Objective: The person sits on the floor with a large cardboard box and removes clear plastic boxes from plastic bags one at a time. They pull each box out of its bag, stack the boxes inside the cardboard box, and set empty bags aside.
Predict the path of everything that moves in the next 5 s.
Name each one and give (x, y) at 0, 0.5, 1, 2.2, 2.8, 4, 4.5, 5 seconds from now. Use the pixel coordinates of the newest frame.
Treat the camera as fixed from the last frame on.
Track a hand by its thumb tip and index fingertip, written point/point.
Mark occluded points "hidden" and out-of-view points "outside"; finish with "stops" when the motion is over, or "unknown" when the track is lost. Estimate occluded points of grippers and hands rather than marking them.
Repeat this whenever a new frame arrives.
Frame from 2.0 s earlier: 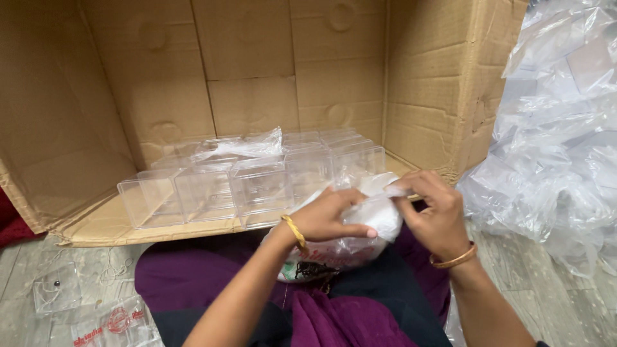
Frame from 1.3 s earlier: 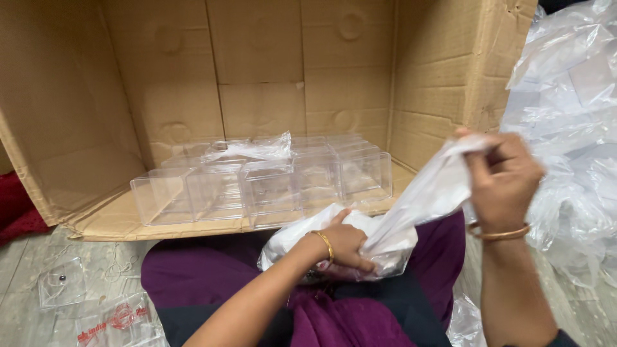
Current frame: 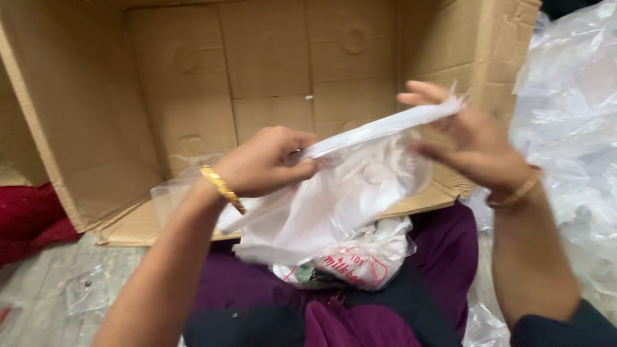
bunch of clear plastic bags: (333, 193) (245, 290) (253, 272) (270, 275) (265, 259) (255, 260) (286, 232) (305, 217)
clear plastic box: (280, 194) (280, 194) (280, 194) (280, 194) (280, 194) (302, 329) (387, 118) (383, 154)
left hand: (316, 170)/(321, 159) (220, 287)/(231, 263) (248, 200)/(255, 199) (248, 206)/(255, 215) (267, 193)/(256, 197) (297, 180)/(287, 198) (274, 169)/(289, 174) (295, 149)/(315, 163)
right hand: (415, 140)/(411, 99) (271, 229)/(268, 229) (272, 222)/(270, 221) (312, 185)/(303, 188) (336, 176)/(331, 172) (320, 256)/(283, 268) (432, 114)/(417, 117) (341, 183)/(340, 155)

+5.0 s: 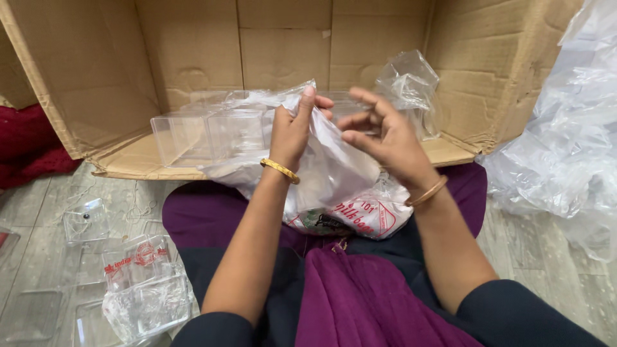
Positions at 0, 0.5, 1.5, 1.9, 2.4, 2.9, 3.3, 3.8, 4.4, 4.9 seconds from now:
bunch of clear plastic bags: (313, 164) (319, 165) (337, 162) (295, 167) (274, 173) (263, 151) (309, 159) (316, 152) (317, 165) (330, 180)
clear plastic box: hidden hidden hidden (396, 144) (366, 135) (362, 206) (408, 58) (407, 48) stops
left hand: (309, 88)/(328, 107) (321, 102)/(335, 110) (359, 119)/(352, 115) (366, 121)/(367, 109) (329, 102)/(327, 104) (358, 87)/(335, 110) (324, 101)/(329, 95) (328, 94)/(338, 89) (332, 90)/(328, 101) (313, 122)/(303, 131)
right hand: (356, 130)/(357, 100) (348, 140)/(348, 134) (440, 110)/(431, 104) (441, 124)/(431, 111) (378, 106)/(381, 90) (373, 131)/(351, 136) (464, 48)/(438, 50) (357, 107)/(365, 72) (354, 95)/(350, 93) (399, 110)/(393, 108)

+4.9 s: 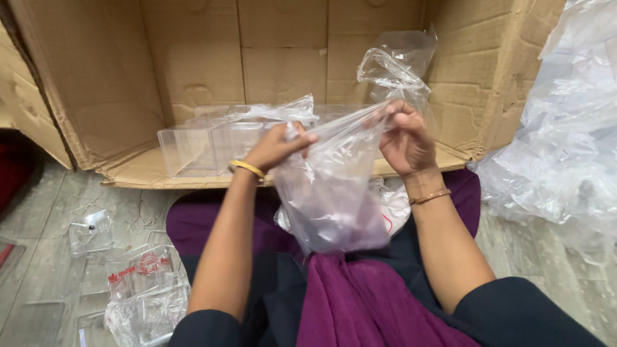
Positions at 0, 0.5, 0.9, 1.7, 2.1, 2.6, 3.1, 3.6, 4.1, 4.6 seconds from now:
bunch of clear plastic bags: (328, 188) (321, 189) (326, 192) (289, 133) (275, 166) (255, 166) (262, 162) (41, 304) (259, 187) (272, 182)
clear plastic box: hidden (335, 143) (352, 153) (300, 204) (376, 61) (404, 11) stops
crumpled plastic strip: (275, 111) (275, 111) (275, 111) (275, 111) (302, 103) (305, 115) (292, 95) (181, 195) (50, 313) (50, 313)
left hand: (311, 134)/(302, 142) (299, 141)/(312, 123) (327, 126)/(329, 123) (318, 92)/(313, 100) (308, 100)/(296, 101) (295, 116)/(294, 113) (276, 99)/(265, 96) (86, 235)/(64, 238) (249, 95)/(270, 109) (274, 120)/(280, 117)
right hand: (392, 120)/(386, 119) (365, 127)/(353, 112) (387, 120)/(382, 115) (329, 134)/(309, 138) (422, 41)/(408, 45) (402, 74)/(405, 62) (390, 112)/(398, 99) (393, 107)/(403, 93) (335, 89)/(330, 84) (295, 128)/(294, 127)

